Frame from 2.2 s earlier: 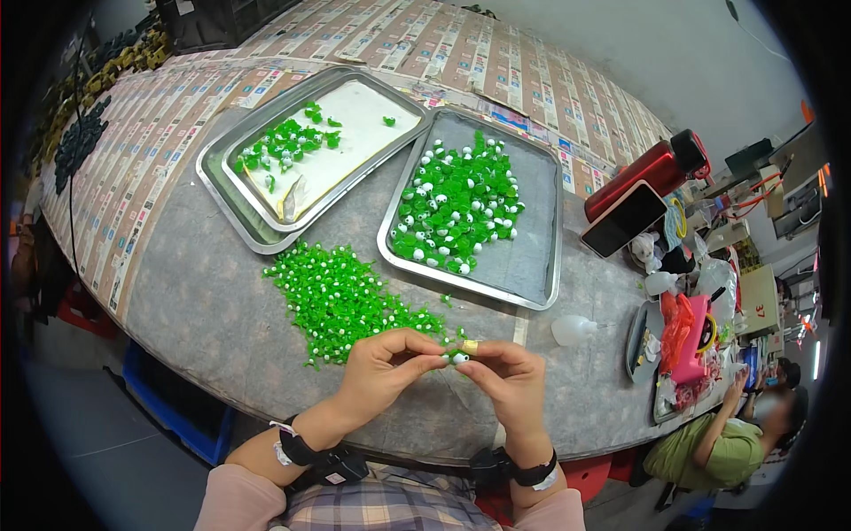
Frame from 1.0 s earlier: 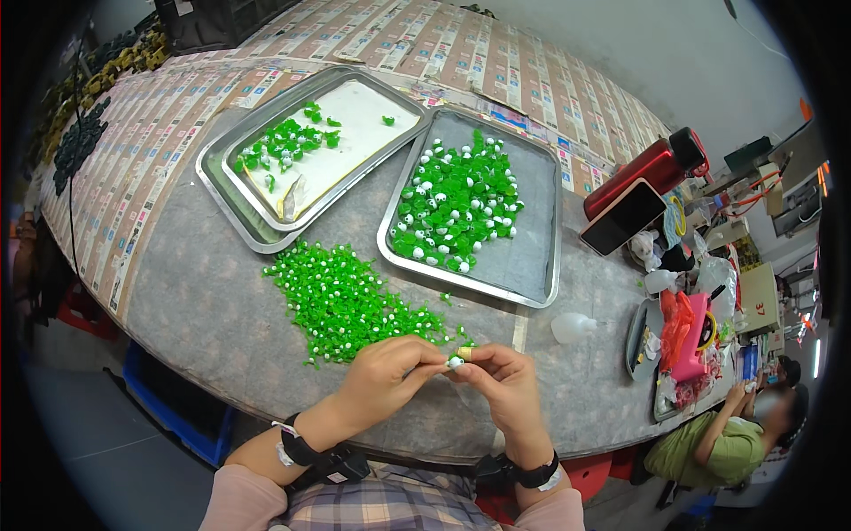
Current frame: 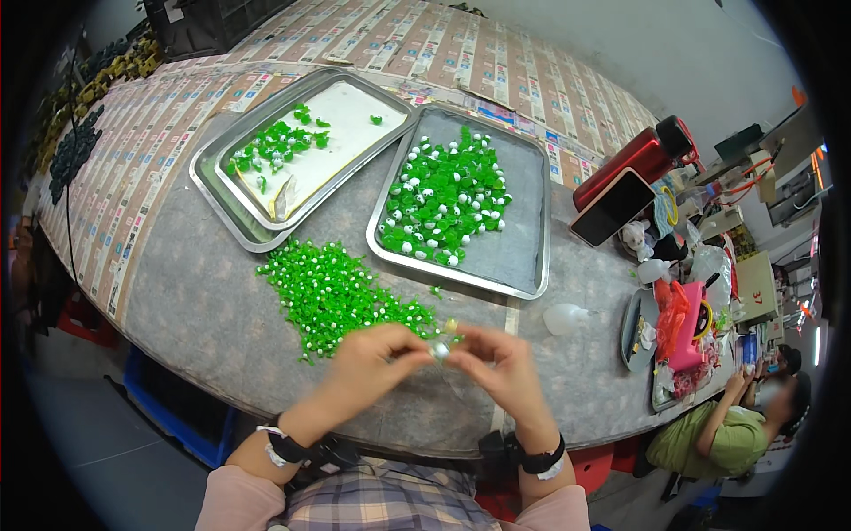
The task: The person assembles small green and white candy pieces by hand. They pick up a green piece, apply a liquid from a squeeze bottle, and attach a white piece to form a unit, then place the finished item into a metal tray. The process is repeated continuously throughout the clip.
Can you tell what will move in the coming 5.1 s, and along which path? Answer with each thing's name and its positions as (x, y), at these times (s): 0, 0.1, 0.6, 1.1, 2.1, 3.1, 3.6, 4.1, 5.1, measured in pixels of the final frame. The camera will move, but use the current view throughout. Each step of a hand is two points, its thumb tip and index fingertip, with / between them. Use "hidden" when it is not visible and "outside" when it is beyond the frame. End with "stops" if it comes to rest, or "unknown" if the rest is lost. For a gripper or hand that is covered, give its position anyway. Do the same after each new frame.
translucent squeeze bottle: (564, 319) (564, 319) (564, 319) (564, 319) (555, 344) (531, 352) (536, 361) (528, 353) (567, 324)
white ball piece with green base: (439, 349) (396, 281) hidden hidden hidden hidden hidden hidden hidden
left hand: (425, 357)/(421, 351) (381, 291)/(377, 286) (401, 317)/(405, 300) (419, 336)/(432, 332) (427, 338)/(432, 335) (428, 339)/(433, 339) (428, 344)/(432, 332) (428, 344)/(432, 332) (418, 330)/(420, 320)
right hand: (458, 353)/(459, 335) (465, 317)/(471, 298) (453, 304)/(452, 286) (598, 335)/(626, 324) (557, 361)/(577, 323) (497, 371)/(549, 329) (516, 384)/(552, 337) (504, 370)/(550, 324) (484, 274)/(486, 257)

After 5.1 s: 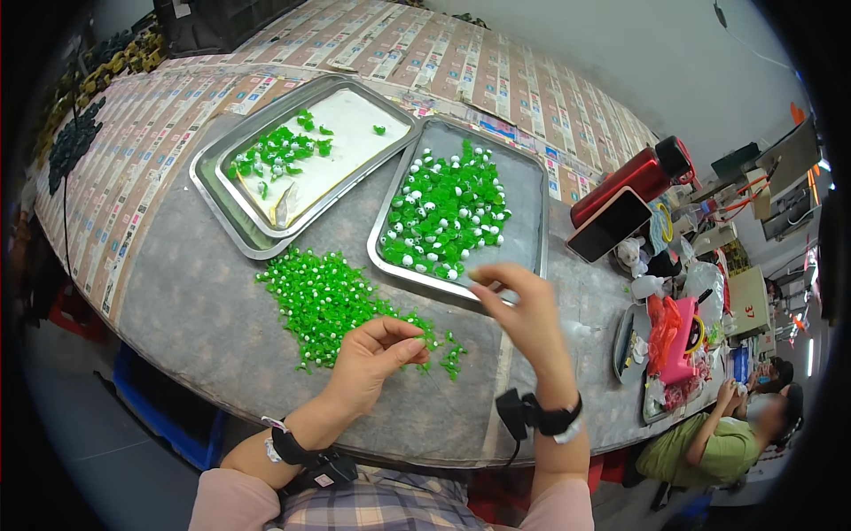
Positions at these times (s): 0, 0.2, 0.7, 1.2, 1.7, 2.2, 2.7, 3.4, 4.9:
white ball piece with green base: hidden hidden (453, 333) (441, 360) (444, 360) (444, 368) (448, 359) (448, 365) hidden
left hand: (415, 343)/(417, 333) (408, 338)/(412, 327) (411, 345)/(413, 335) (425, 355)/(430, 345) (422, 352)/(428, 344) (418, 348)/(425, 342) (427, 358)/(432, 351) (435, 374)/(431, 367) (426, 341)/(435, 335)
right hand: (480, 289)/(482, 273) (427, 268)/(432, 255) (455, 343)/(454, 321) (442, 373)/(444, 352) (447, 370)/(449, 351) (447, 377)/(453, 357) (454, 368)/(457, 351) (455, 368)/(449, 353) (584, 335)/(608, 321)

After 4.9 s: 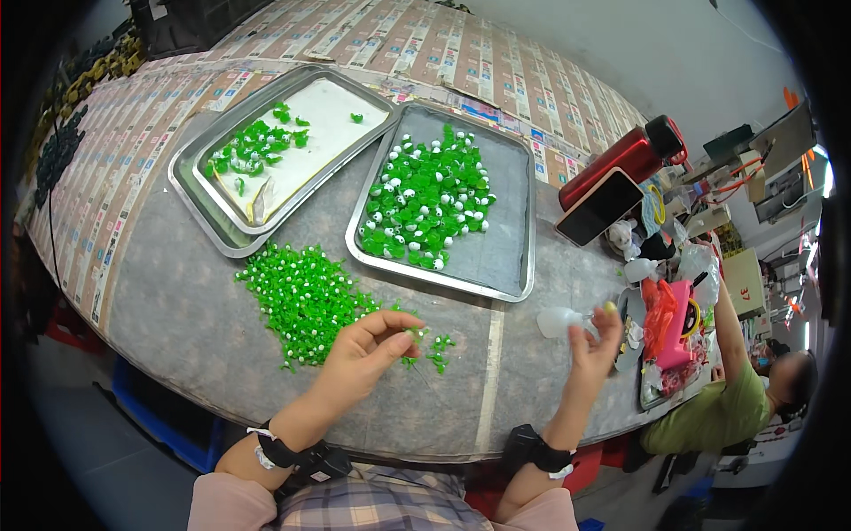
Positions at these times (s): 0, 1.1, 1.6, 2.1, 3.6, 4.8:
translucent squeeze bottle: (558, 323) (513, 367) (524, 360) (529, 364) hidden (560, 320)
left hand: (410, 336)/(419, 328) (411, 350)/(417, 344) (410, 348)/(416, 347) (410, 347)/(412, 338) (408, 339)/(408, 332) (414, 352)/(417, 342)
right hand: (578, 323)/(602, 309) (500, 390)/(535, 347) (505, 383)/(543, 337) (528, 383)/(544, 349) (498, 242)/(509, 223) (437, 362)/(437, 340)

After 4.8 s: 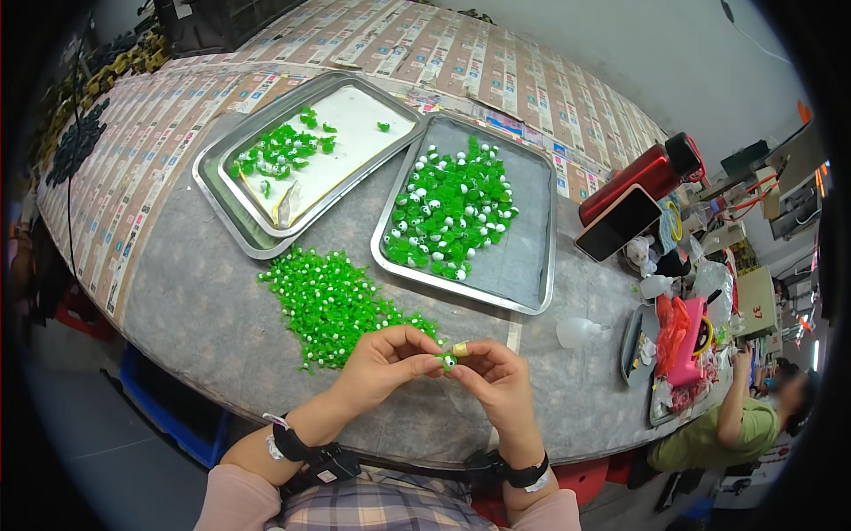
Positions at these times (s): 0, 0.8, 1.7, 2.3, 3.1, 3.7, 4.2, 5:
translucent squeeze bottle: (576, 332) (576, 332) (576, 332) (576, 332) (587, 328) (533, 366) (508, 365) (521, 366)
white ball piece with green base: (449, 360) (452, 359) (426, 319) hidden hidden hidden hidden hidden
left hand: (433, 360)/(436, 350) (431, 360)/(433, 352) (407, 323)/(408, 318) (419, 330)/(428, 331) (428, 353)/(432, 346) (418, 346)/(423, 342) stops
right hand: (455, 370)/(456, 349) (457, 367)/(462, 348) (487, 347)/(485, 333) (477, 357)/(484, 351) (576, 331)/(592, 312) (521, 394)/(560, 342) (479, 389)/(530, 344) (503, 388)/(539, 342)

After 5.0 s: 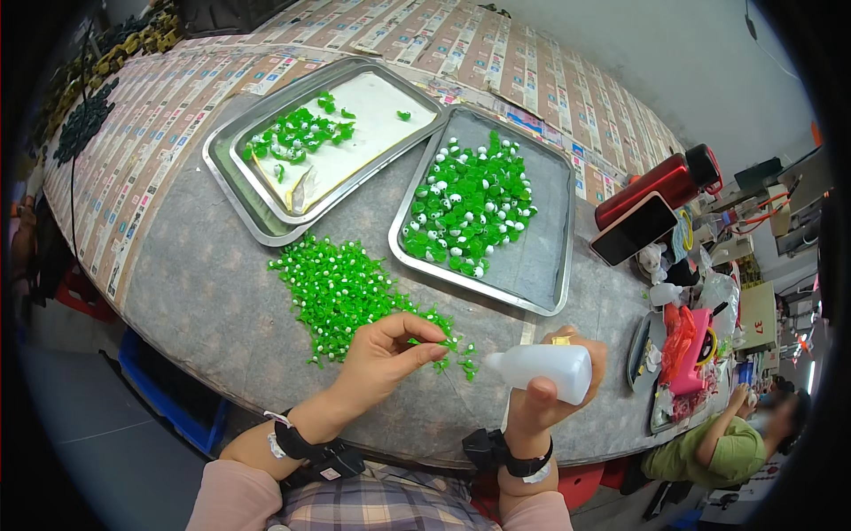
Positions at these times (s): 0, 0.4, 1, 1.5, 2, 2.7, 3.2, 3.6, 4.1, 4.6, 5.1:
translucent squeeze bottle: (543, 369) (588, 355) (579, 339) (579, 339) (579, 339) (579, 339) (579, 339) (579, 339) (579, 339) (604, 335) (563, 367)
white ball piece with green base: hidden hidden hidden (479, 270) (469, 344) (459, 354) (446, 316) hidden hidden hidden hidden
small green piece: hidden hidden hidden hidden hidden hidden hidden (469, 342) (461, 354) (453, 344) (450, 347)
right hand: (526, 392)/(560, 346) (586, 361)/(606, 335) (610, 334)/(633, 319) (489, 268)/(497, 266) (473, 353)/(478, 330) (465, 358)/(463, 337) (500, 336)/(496, 322) (480, 347)/(480, 336) (569, 358)/(586, 347) (587, 340)/(602, 318) (537, 394)/(585, 342)

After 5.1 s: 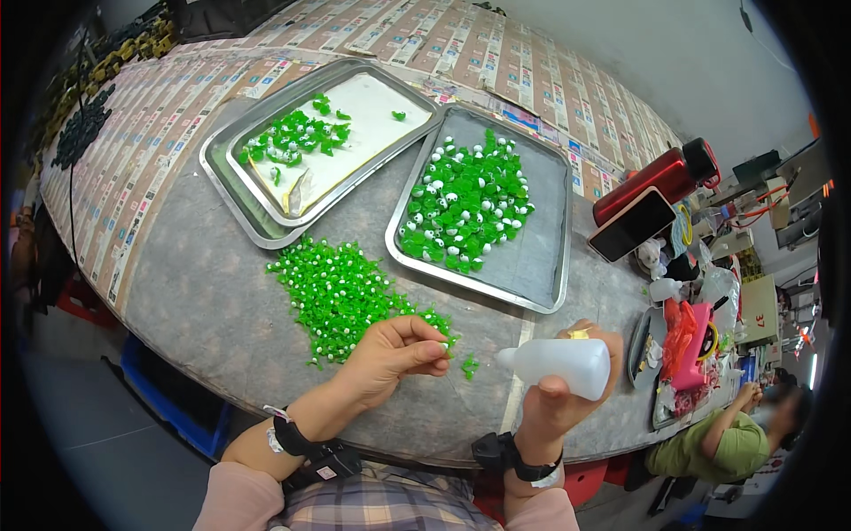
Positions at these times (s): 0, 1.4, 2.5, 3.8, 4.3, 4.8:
translucent squeeze bottle: (561, 365) (542, 365) (578, 336) stops
small green piece: (448, 346) (448, 343) (443, 339) (453, 367) (451, 351) (455, 362)
left hand: (438, 345)/(437, 342) (438, 348)/(438, 336) (431, 341)/(431, 333) (443, 364)/(449, 356) (442, 354)/(447, 346) (446, 363)/(448, 356)
right hand: (534, 393)/(583, 340) (516, 385)/(558, 342) (574, 307)/(581, 298) (463, 366)/(466, 346) (466, 363)/(471, 347) (471, 370)/(473, 353)

